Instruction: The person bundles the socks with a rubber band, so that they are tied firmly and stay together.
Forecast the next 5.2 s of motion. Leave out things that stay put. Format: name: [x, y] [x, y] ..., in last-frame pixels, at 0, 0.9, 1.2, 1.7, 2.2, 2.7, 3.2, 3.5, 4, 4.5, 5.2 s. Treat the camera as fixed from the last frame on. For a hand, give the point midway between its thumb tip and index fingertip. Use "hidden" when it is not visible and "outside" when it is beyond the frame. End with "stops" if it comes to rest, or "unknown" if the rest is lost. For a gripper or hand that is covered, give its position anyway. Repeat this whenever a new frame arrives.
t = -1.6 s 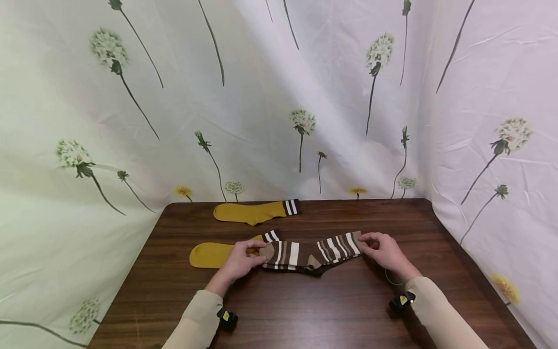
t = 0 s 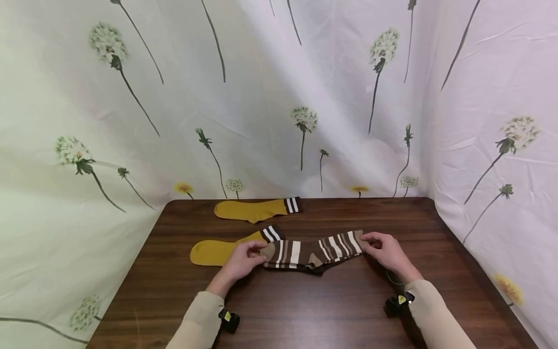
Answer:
brown striped sock: [314, 253] [313, 267] stops
yellow sock with striped cuff: [231, 250] [231, 250] [231, 250] [231, 250] [231, 250] [236, 258] [237, 257] [240, 254] [245, 244] [255, 240] [267, 243]
left hand: [256, 252] [229, 241] [212, 241] [197, 246] [193, 250] [196, 252] [195, 247] [194, 244] [196, 236] [204, 231] [216, 232]
right hand: [350, 243] [333, 229] [315, 229] [286, 229] [269, 237] [265, 238] [261, 238] [265, 233] [273, 222] [286, 217] [300, 220]

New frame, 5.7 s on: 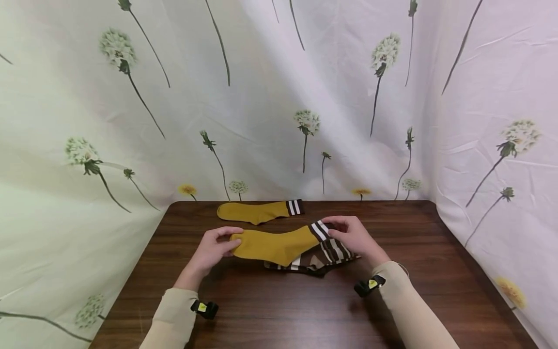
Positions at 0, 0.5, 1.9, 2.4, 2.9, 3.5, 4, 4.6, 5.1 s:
brown striped sock: [317, 258] [317, 258] [317, 258] [317, 258] [317, 258] [311, 266] [305, 263] [299, 262] [297, 261]
yellow sock with striped cuff: [281, 246] [291, 248] [322, 249] [322, 252] [322, 252] [317, 250] [312, 248] stops
left hand: [231, 237] [241, 236] [270, 244] [271, 247] [266, 249] [261, 246] [256, 243] stops
right hand: [313, 227] [325, 231] [353, 230] [352, 235] [352, 240] [347, 242] [341, 242] stops

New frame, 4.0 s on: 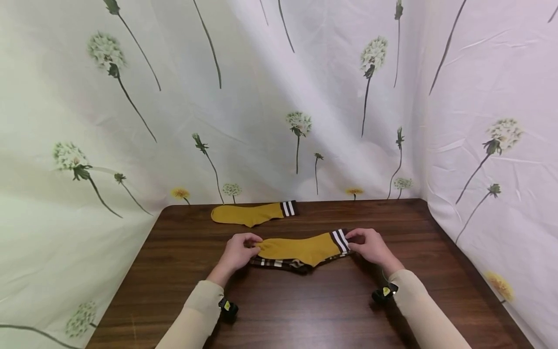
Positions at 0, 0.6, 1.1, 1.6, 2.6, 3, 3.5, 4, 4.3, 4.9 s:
left hand: [250, 245] [247, 244] [246, 245] [246, 243] [231, 232] [219, 228] [213, 222] stops
right hand: [336, 242] [333, 242] [333, 243] [333, 242] [319, 222] [304, 222] [294, 220] [286, 215] stops

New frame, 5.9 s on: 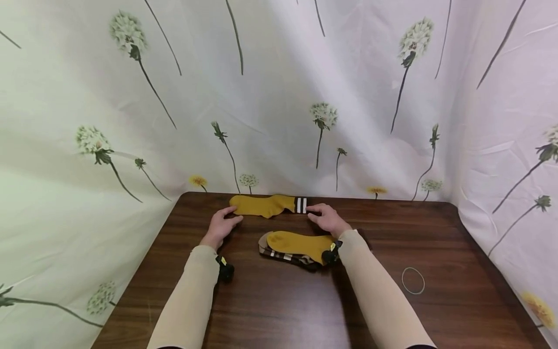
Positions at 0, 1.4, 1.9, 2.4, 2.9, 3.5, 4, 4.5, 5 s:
yellow sock with striped cuff: [269, 206] [272, 219] [279, 220] [288, 219] [291, 219] [298, 228] [304, 232] [310, 241] [317, 245]
left hand: [228, 212] [228, 214] [234, 214] [242, 215] [246, 212] [249, 214] [250, 217] [255, 224] [264, 231]
right hand: [296, 211] [302, 210] [310, 215] [318, 211] [324, 212] [338, 209] [344, 214] [353, 222] [358, 227]

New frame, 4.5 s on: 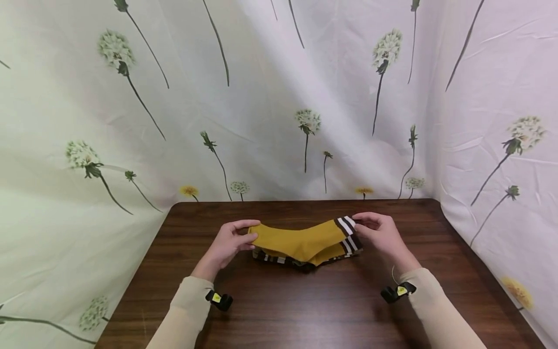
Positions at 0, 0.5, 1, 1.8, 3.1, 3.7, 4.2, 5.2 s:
yellow sock with striped cuff: [302, 242] [308, 246] [308, 248] [308, 249] [305, 248] [305, 247] [311, 248] [319, 251]
left hand: [247, 228] [256, 235] [254, 238] [251, 239] [248, 238] [252, 231] [293, 231] [313, 240]
right hand: [341, 222] [347, 226] [345, 233] [345, 238] [343, 241] [342, 239] [359, 242] [380, 262]

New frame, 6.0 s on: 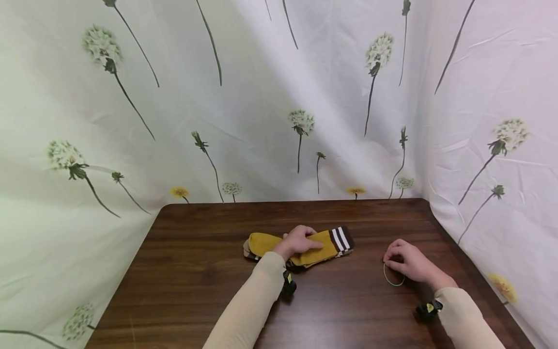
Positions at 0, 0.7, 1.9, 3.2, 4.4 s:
thin green rubber band: [394, 273] [390, 266] [354, 235] [341, 229] [319, 237]
right hand: [374, 262] [372, 252] [343, 231] [327, 220] [306, 236]

